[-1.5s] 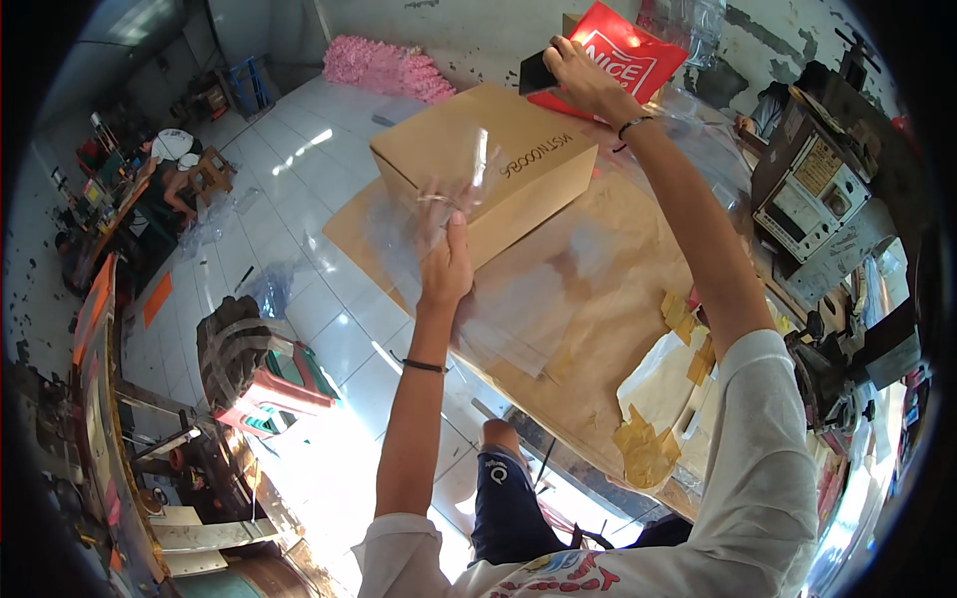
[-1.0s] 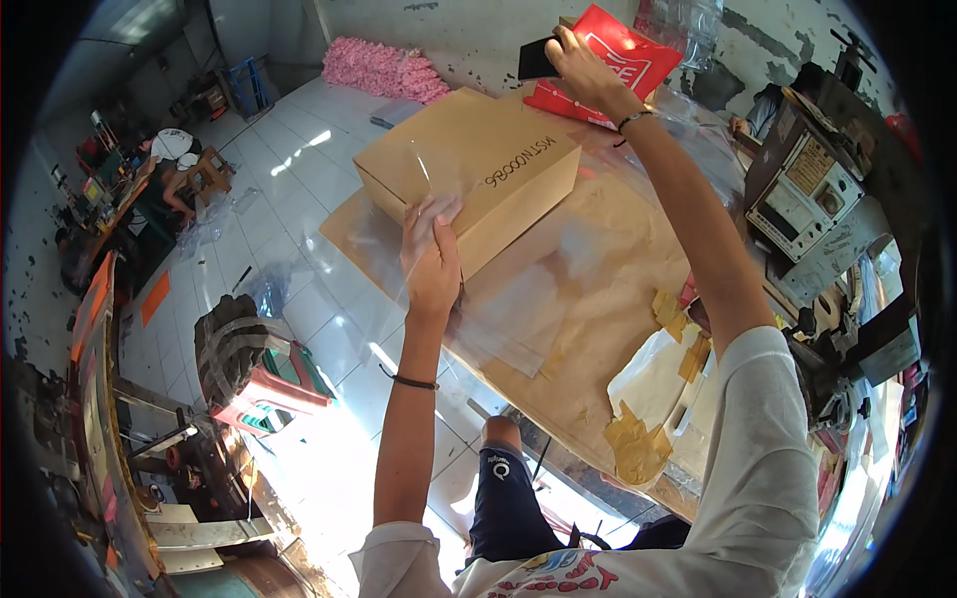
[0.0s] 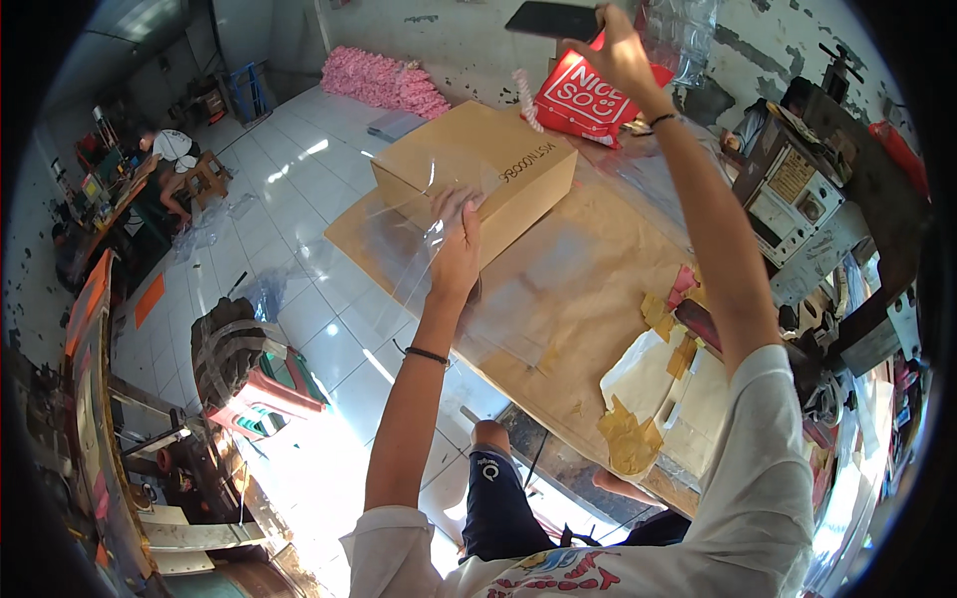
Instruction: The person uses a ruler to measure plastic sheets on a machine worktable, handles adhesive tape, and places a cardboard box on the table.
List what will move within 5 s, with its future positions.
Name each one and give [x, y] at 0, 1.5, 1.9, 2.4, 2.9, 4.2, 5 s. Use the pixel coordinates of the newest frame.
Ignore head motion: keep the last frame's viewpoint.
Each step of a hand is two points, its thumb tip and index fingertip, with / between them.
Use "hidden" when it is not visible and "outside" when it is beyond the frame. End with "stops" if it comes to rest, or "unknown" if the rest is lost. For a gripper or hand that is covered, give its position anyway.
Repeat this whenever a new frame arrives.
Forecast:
brown cardboard box: [474, 179] [476, 176] [511, 164] [556, 152] [538, 150] [574, 152] [574, 152]
black phone with bead strap: [555, 21] [605, 113] [605, 113] [605, 113] [605, 113] hidden hidden
small clear plastic sheet: [423, 239] [407, 238] [400, 242] [422, 244] [441, 247] [519, 281] [519, 281]
large clear plastic sheet: hidden hidden hidden hidden hidden [850, 530] [821, 524]
left hand: [472, 205]/[482, 197] [428, 204]/[423, 188] [428, 208]/[424, 195] [436, 214]/[442, 200] [465, 221]/[468, 206] [460, 298]/[439, 276] [733, 481]/[748, 471]
right hand: [574, 51]/[595, 18] [533, 158]/[565, 160] [576, 138]/[599, 143] [620, 135]/[645, 146] [605, 131]/[629, 140] [658, 514]/[652, 495] [810, 555]/[816, 569]

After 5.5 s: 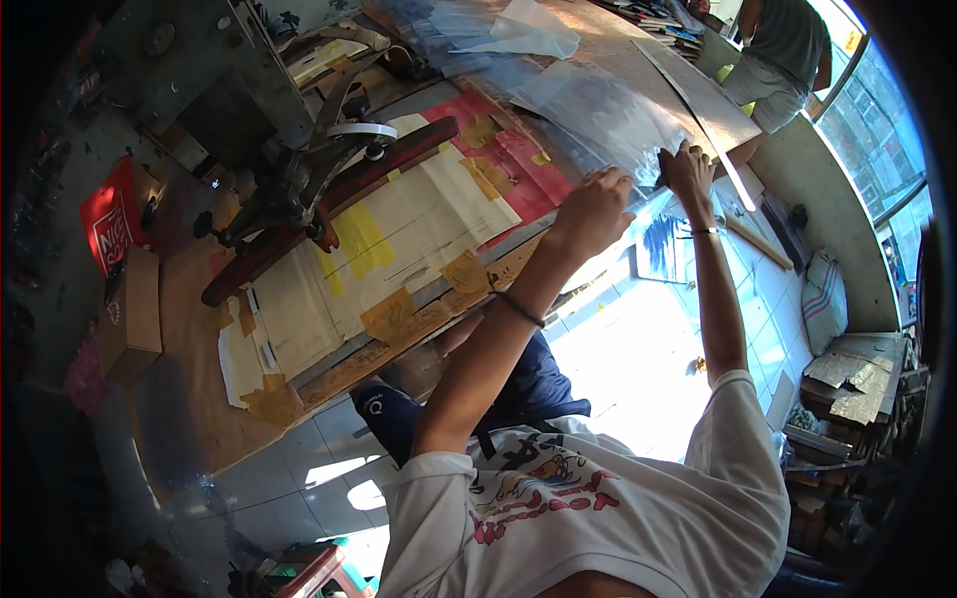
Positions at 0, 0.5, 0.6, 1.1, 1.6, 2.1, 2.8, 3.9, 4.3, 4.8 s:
large clear plastic sheet: [613, 135] [612, 129] [613, 125] [613, 122] [625, 133] [631, 134] [625, 125] [621, 123] [623, 127] [626, 118]
left hand: [631, 214]/[629, 181] [635, 178]/[622, 149] [621, 169]/[592, 136] [570, 156]/[553, 138] [569, 139]/[548, 120] [592, 144]/[562, 114] [598, 149]/[571, 114] [598, 141]/[584, 119] [585, 137]/[574, 125] [585, 146]/[565, 112]
right hand: [662, 153]/[687, 142] [626, 160]/[632, 141] [617, 165]/[616, 144] [587, 184]/[586, 153] [587, 156]/[583, 143] [593, 155]/[584, 142] [597, 141]/[588, 138] [601, 140]/[593, 138] [600, 138]/[591, 142] [590, 138]/[583, 130]

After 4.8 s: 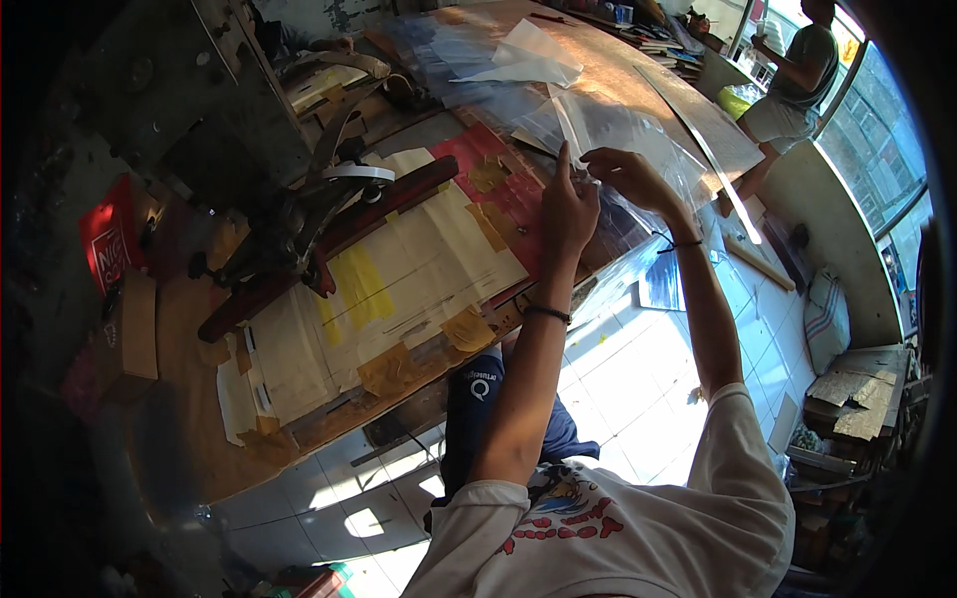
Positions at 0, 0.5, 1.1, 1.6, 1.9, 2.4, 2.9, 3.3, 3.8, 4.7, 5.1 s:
large clear plastic sheet: [628, 152] [603, 152] [631, 156] [629, 155] stops
left hand: [585, 182]/[564, 145] [558, 154]/[549, 153] [573, 181]/[573, 165] [569, 182]/[572, 172] [568, 181]/[571, 171] [568, 182]/[571, 170] [536, 106]/[525, 100] [526, 113]/[518, 107] [522, 115]/[519, 109] stops
right hand: [590, 173]/[582, 164] [573, 169]/[564, 164] [553, 118]/[546, 110] [532, 131]/[515, 118] [521, 132]/[507, 119] [518, 131]/[507, 118] [521, 138]/[513, 118] [527, 111]/[523, 103] [532, 112]/[523, 104] [528, 116]/[522, 108] [527, 120]/[519, 112]

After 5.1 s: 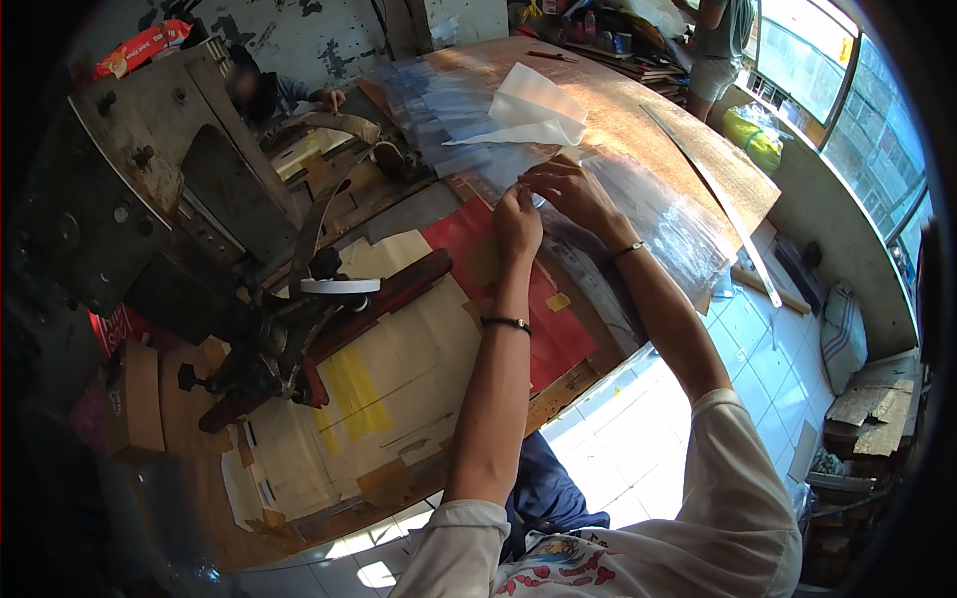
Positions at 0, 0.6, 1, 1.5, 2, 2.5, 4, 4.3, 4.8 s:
left hand: [525, 186]/[527, 183] [524, 186]/[529, 186] [526, 185]/[530, 186] [526, 186]/[530, 181] [525, 185]/[529, 183] [523, 186]/[529, 182] [575, 215]/[550, 192] [573, 208]/[548, 185] [564, 177]/[556, 171]
right hand: [535, 191]/[526, 182] [535, 192]/[525, 182] [538, 189]/[528, 180] [538, 188]/[532, 179] [537, 188]/[530, 176] [537, 188]/[534, 177] [593, 174]/[605, 145] [605, 157]/[599, 152] [572, 171]/[568, 166]

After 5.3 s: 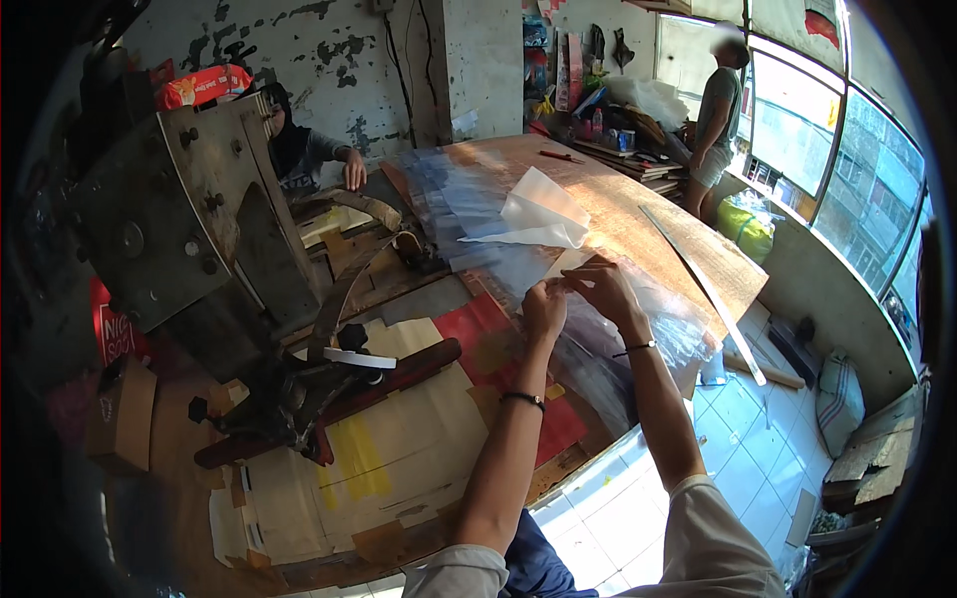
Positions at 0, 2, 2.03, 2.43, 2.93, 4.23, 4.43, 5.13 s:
left hand: [557, 281]/[562, 283] [577, 279]/[573, 287] [573, 277]/[569, 284] [583, 288]/[582, 293] [571, 276]/[566, 281] [551, 274]/[561, 280] [549, 274]/[558, 281] [554, 279]/[567, 278]
right hand: [568, 283]/[565, 273] [584, 305]/[579, 304] [580, 304]/[574, 304] [584, 306]/[580, 301] [580, 301]/[575, 298] [567, 284]/[561, 278] [565, 286]/[560, 281] [568, 286]/[565, 274]

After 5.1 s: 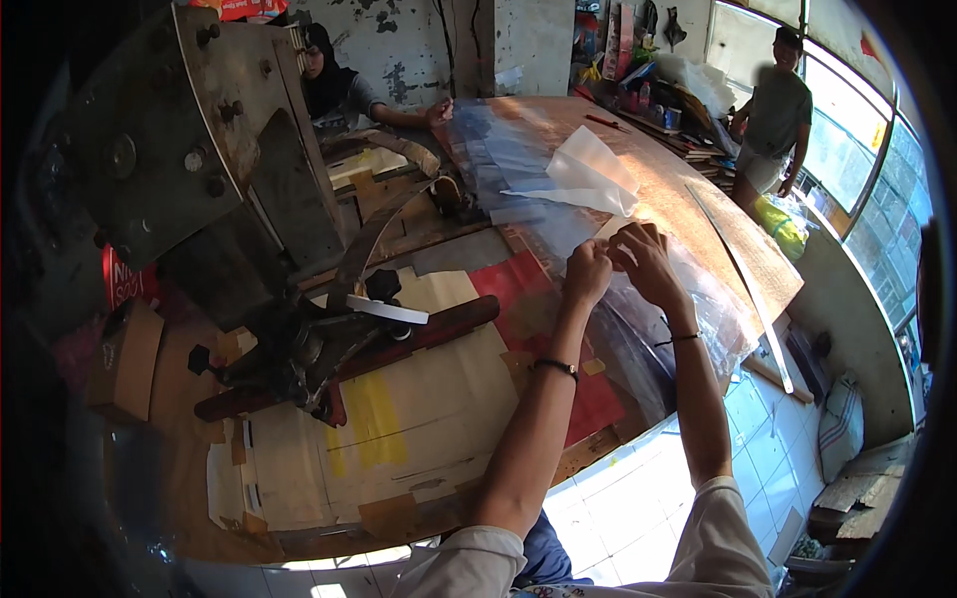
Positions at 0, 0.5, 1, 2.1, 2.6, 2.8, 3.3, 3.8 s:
large clear plastic sheet: [668, 299] [660, 299] [653, 304] [686, 302] [643, 344] [655, 333] [666, 317] [657, 321]
long metal ruler: [751, 283] [751, 283] [751, 283] [751, 283] [751, 283] [748, 274] [757, 210] [637, 125]
left hand: [595, 247]/[609, 247] [598, 241]/[613, 249] [585, 236]/[593, 238] [601, 283]/[611, 285] [622, 303]/[634, 306] [633, 305]/[643, 308] stops
right hand: [612, 257]/[609, 243] [611, 269]/[611, 257] [629, 315]/[629, 311] [859, 101]/[870, 101] [648, 279]/[646, 258] [740, 289]/[759, 279] [770, 280]/[772, 291] [659, 163]/[669, 168]

